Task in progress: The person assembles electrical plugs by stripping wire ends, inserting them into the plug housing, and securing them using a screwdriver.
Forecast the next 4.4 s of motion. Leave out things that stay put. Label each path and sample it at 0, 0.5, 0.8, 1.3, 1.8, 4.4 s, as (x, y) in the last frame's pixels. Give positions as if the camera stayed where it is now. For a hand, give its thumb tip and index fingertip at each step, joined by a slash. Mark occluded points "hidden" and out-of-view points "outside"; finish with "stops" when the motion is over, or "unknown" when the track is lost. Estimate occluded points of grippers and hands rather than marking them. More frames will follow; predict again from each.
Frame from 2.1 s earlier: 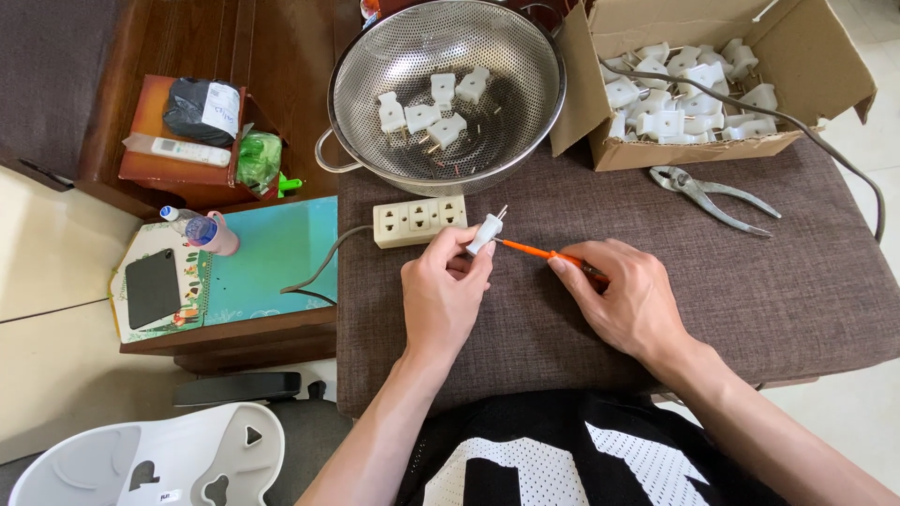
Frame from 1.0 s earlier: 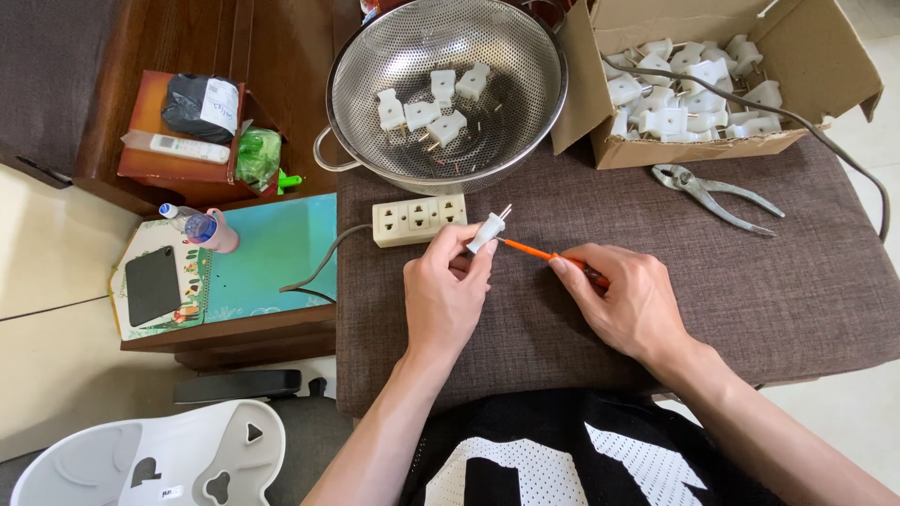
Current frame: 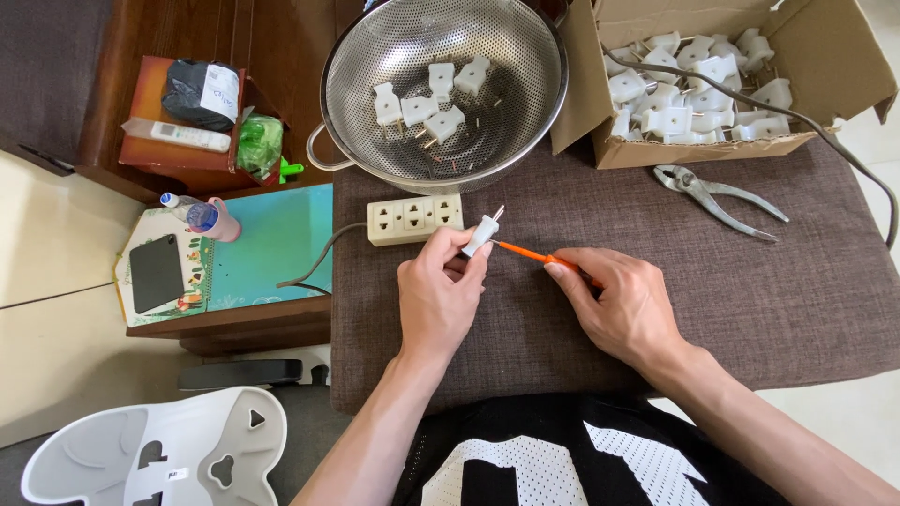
orange screwdriver: (547, 259) (546, 263) (546, 263) (579, 195) (479, 213) (479, 213)
white two-pin plug: (481, 235) (479, 232) (480, 236) (478, 227) (540, 255) (538, 260)
left hand: (485, 250)/(480, 239) (486, 247)/(477, 232) (485, 250)/(477, 239) (482, 240)/(474, 228) (535, 272)/(537, 236) unknown
right hand: (554, 263)/(551, 258) (546, 272)/(547, 259) (553, 266)/(546, 263) (587, 243)/(592, 195) (546, 271)/(547, 235) (546, 269)/(552, 248)

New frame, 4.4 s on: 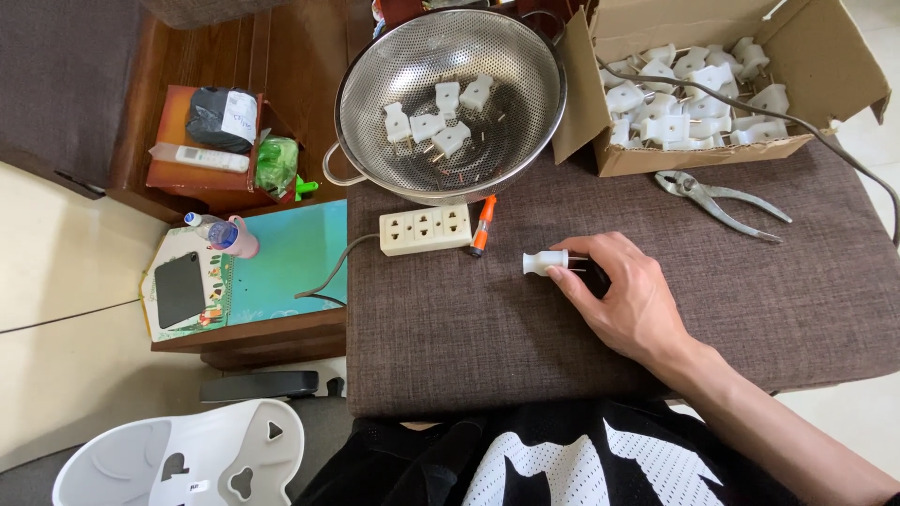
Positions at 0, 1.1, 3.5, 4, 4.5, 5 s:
white two-pin plug: (546, 261) (550, 260) (554, 248) (682, 119) (717, 78) (710, 96)
right hand: (553, 270)/(559, 249) (557, 268)/(561, 248) (563, 256)/(563, 233) (703, 123)/(706, 96) (736, 73)/(734, 71) (729, 97)/(739, 75)

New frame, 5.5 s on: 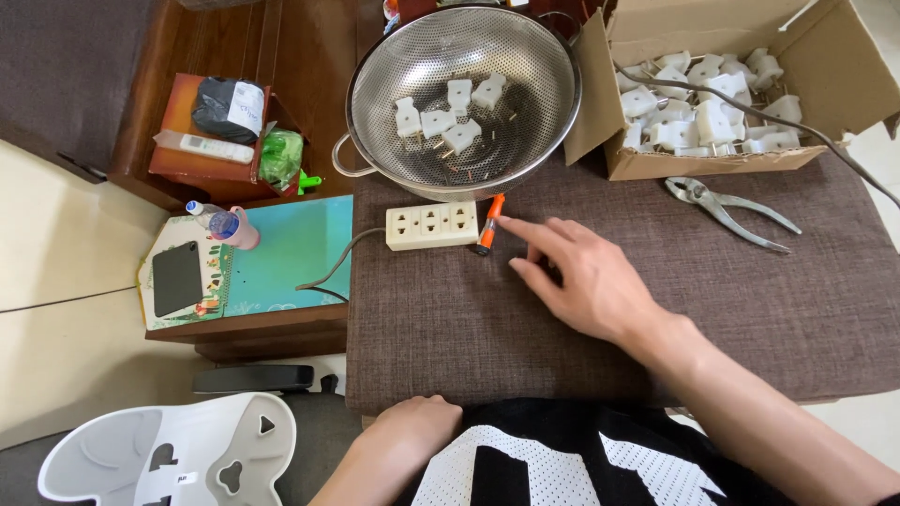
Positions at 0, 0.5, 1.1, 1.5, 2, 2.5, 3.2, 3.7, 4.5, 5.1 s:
orange screwdriver: (491, 221) (526, 214) (534, 212) (539, 221) (585, 216) (602, 222) (599, 217) (601, 220) (598, 239) (587, 241)
white two-pin plug: (437, 122) (437, 122) (437, 122) (421, 113) (497, 219) (493, 241) (496, 256) (507, 257) (505, 237) (507, 236)
left hand: (448, 427)/(449, 437) (470, 358)/(465, 381) (397, 141)/(413, 131) (405, 131)/(393, 112) (521, 218)/(521, 209) (510, 245)/(511, 214) (509, 266)/(505, 226) (508, 265)/(523, 239) (499, 252)/(497, 223) (501, 254)/(497, 229)
right hand: (517, 263)/(503, 221) (513, 260)/(514, 249) (548, 241)/(533, 226) (544, 236)/(540, 212) (612, 207)/(598, 214) (622, 211)/(609, 225) (616, 214)/(616, 208) (625, 212)/(618, 213) (622, 215)/(630, 227) (609, 225)/(611, 233)

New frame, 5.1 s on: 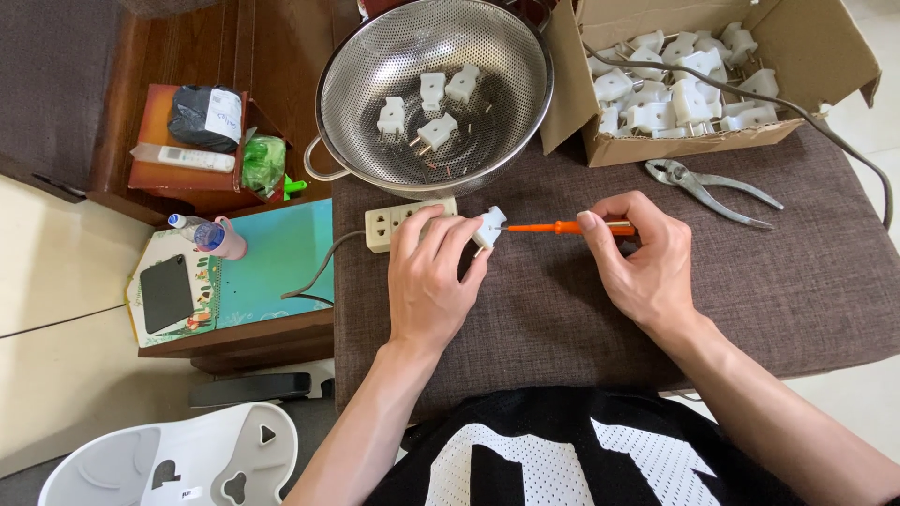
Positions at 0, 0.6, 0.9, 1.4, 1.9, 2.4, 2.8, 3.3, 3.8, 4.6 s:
white two-pin plug: (488, 228) (490, 227) (487, 228) (485, 229) (492, 240) (465, 252) (480, 247) (391, 125) (400, 152) (400, 152)
left hand: (484, 246)/(477, 222) (488, 248)/(482, 226) (487, 246)/(482, 225) (485, 244)/(481, 226) (504, 253)/(488, 213) (445, 236)/(472, 231) (469, 234)/(472, 213) (407, 142)/(394, 103) (422, 93)/(423, 70) (476, 93)/(461, 71)
right hand: (588, 210)/(591, 219) (584, 215)/(590, 224) (585, 213)/(590, 231) (582, 221)/(587, 236) (610, 210)/(601, 236) (599, 217)/(601, 240) (605, 210)/(603, 231) (601, 219)/(601, 235) stops

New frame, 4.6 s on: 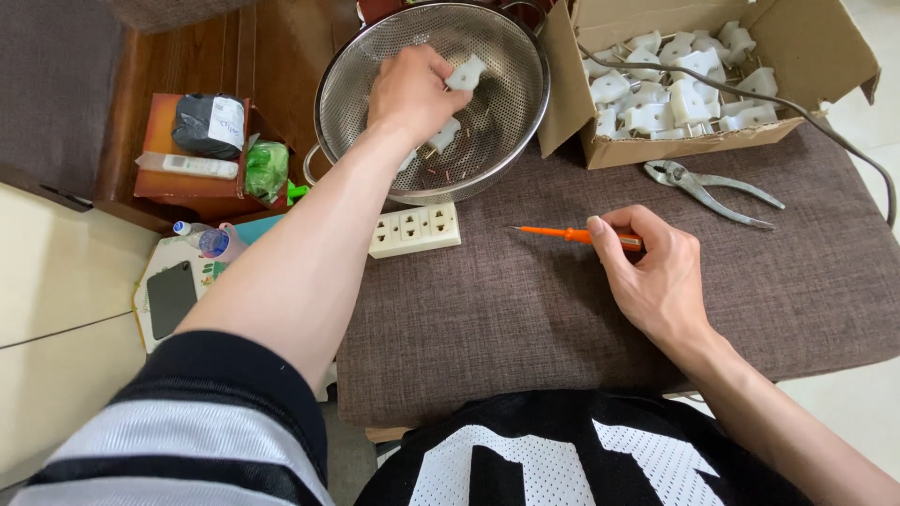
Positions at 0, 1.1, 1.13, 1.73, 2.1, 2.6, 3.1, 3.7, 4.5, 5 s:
orange screwdriver: (578, 235) (581, 222) (581, 221) (603, 198) (578, 199) (569, 213) (564, 248) (556, 238) (556, 232) (564, 237)
white two-pin plug: (465, 74) (399, 29) (402, 34) (453, 174) (455, 189) (464, 199) (490, 245) stops
left hand: (470, 95)/(455, 73) (357, 27)/(418, 35) (360, 33)/(418, 41) (461, 189)/(447, 155) (479, 213)/(456, 168) (495, 225)/(469, 174) (510, 263)/(492, 228) stops
right hand: (596, 222)/(597, 240) (597, 220)/(592, 222) (592, 222)/(591, 223) (624, 194)/(620, 202) (600, 192)/(602, 197) (582, 210)/(596, 214) (573, 239)/(589, 259) (557, 233)/(561, 232) (568, 217)/(562, 191) (574, 231)/(579, 190)

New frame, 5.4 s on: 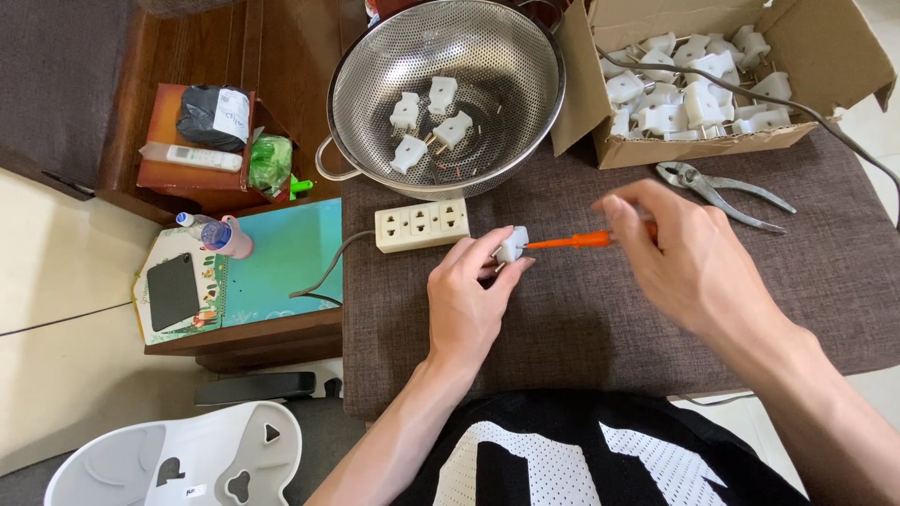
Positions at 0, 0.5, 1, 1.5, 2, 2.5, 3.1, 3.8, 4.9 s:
orange screwdriver: (588, 239) (589, 234) (589, 236) (591, 237) (599, 235) (597, 218) stops
white plug cover half: hidden hidden hidden hidden hidden hidden hidden (496, 219) (469, 261)
left hand: (527, 262)/(513, 229) (529, 262)/(517, 230) (529, 260)/(516, 230) (530, 260)/(516, 229) (531, 258)/(513, 227) (532, 253)/(507, 227) (517, 246)/(512, 232) (493, 231)/(490, 213) (461, 268)/(469, 257)
right hand: (604, 209)/(604, 211) (610, 207)/(602, 216) (609, 216)/(607, 226) (603, 221)/(610, 232) (620, 212)/(619, 223) (617, 230)/(613, 213) stops

